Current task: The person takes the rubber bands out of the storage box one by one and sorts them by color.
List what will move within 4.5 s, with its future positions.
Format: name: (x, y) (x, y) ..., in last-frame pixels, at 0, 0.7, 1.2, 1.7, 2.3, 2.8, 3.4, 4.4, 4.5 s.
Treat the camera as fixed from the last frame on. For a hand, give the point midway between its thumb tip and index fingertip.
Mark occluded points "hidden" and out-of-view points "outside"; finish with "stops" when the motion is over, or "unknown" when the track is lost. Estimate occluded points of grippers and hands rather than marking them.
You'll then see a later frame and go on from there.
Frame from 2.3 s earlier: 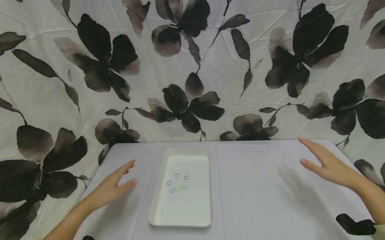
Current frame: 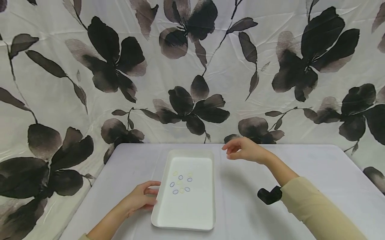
yellow rubber band: (190, 175) (190, 175) (190, 175) (190, 175) hidden hidden (190, 177) (199, 163) (200, 163)
right hand: (219, 153) (199, 161) (189, 165) (184, 169) (185, 174) (185, 175) (187, 173) (194, 162) (195, 162)

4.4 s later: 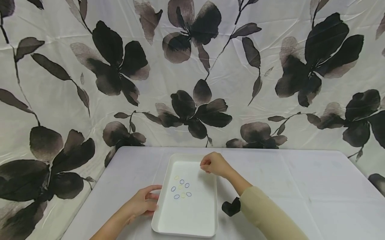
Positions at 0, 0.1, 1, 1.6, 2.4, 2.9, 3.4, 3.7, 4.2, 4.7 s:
yellow rubber band: (200, 168) (201, 168) (217, 164) (226, 166) (230, 176) stops
right hand: (195, 167) (197, 167) (213, 163) (221, 164) (226, 174) (222, 175) (221, 175) (222, 175) (222, 172) (214, 166)

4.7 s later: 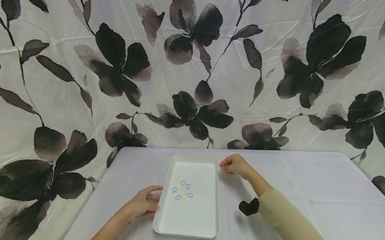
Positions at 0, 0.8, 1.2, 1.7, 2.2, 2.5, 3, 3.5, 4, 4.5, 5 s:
blue rubber band: (189, 195) (189, 195) (189, 195) (189, 195) (189, 197) (190, 196) (194, 191) (200, 186) (208, 183) (220, 179) (229, 187)
right hand: (215, 167) (193, 179) (189, 187) (185, 193) (186, 196) (187, 195) (191, 189) (196, 184) (204, 183) (216, 178) (224, 186)

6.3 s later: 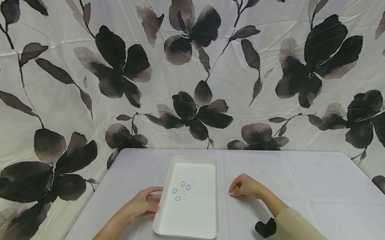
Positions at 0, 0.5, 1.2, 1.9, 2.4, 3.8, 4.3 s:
right hand: (225, 192) (223, 188) (220, 178) (207, 173) (196, 175) (183, 181) (185, 185)

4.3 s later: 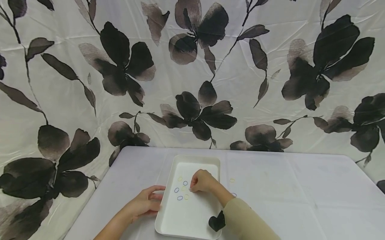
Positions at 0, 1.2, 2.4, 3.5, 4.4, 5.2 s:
blue rubber band: (191, 189) (207, 175) (236, 177) (240, 185) (241, 195) (241, 196)
right hand: (187, 188) (201, 175) (230, 175) (234, 183) (234, 192) (233, 191)

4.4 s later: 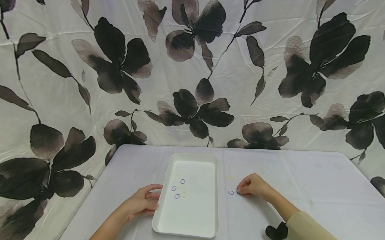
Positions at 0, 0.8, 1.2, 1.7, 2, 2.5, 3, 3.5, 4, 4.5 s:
right hand: (231, 190) (231, 189) (228, 183) (221, 176) (216, 175) (209, 172) (202, 172) (192, 176) (186, 184) (182, 190)

